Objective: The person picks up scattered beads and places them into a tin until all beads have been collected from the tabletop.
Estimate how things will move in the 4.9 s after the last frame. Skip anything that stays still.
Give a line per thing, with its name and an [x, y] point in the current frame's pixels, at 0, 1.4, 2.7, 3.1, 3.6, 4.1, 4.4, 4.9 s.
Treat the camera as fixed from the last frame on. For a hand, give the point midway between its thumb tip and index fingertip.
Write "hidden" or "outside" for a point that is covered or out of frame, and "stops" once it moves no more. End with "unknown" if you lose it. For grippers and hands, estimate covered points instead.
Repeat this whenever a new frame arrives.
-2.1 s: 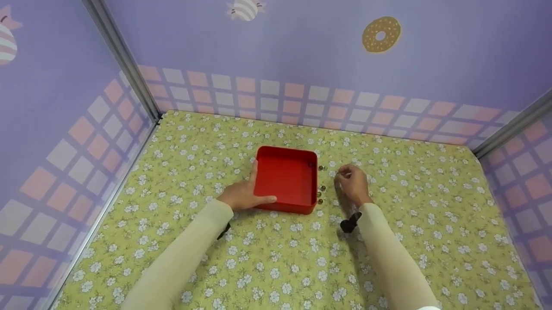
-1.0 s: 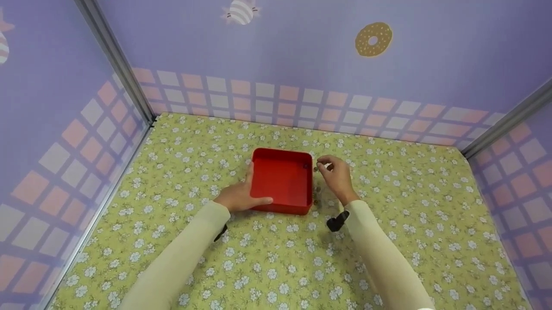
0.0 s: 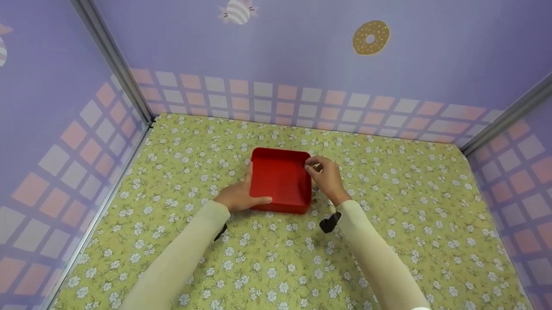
dark glass bead: [306, 165] [301, 169] [289, 193] stops
right hand: [302, 162] [301, 163] [301, 164] [304, 163] [307, 163] [310, 163] [311, 164] [313, 167]

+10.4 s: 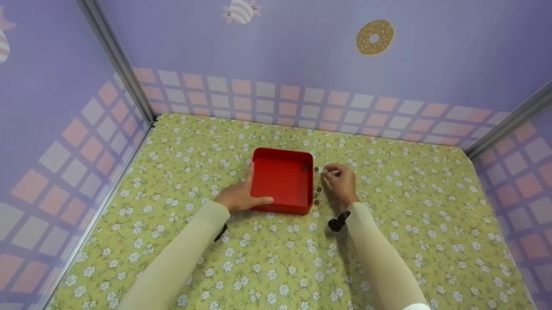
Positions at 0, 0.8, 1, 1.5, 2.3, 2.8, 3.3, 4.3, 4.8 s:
amber glass bead: [325, 171] [324, 172] [323, 171] [323, 170] [318, 170] [314, 170] [311, 169] [279, 183] [279, 183]
right hand: [321, 167] [320, 167] [319, 167] [318, 166] [313, 166] stops

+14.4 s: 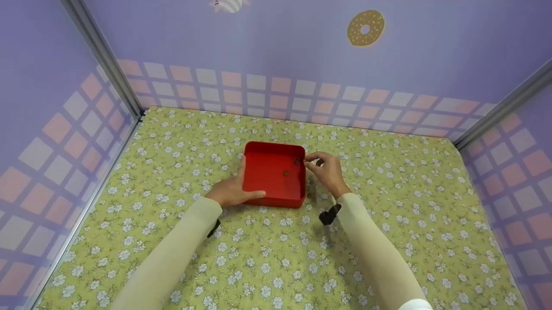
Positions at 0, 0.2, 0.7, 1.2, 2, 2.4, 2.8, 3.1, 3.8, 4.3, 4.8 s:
dark brown glass bead: [305, 162] [303, 163] [296, 167] [297, 187] stops
right hand: [302, 158] [299, 161] [294, 166] [296, 163] [302, 162] [303, 162] [305, 164] [307, 166] [308, 170] [308, 172] [307, 175]

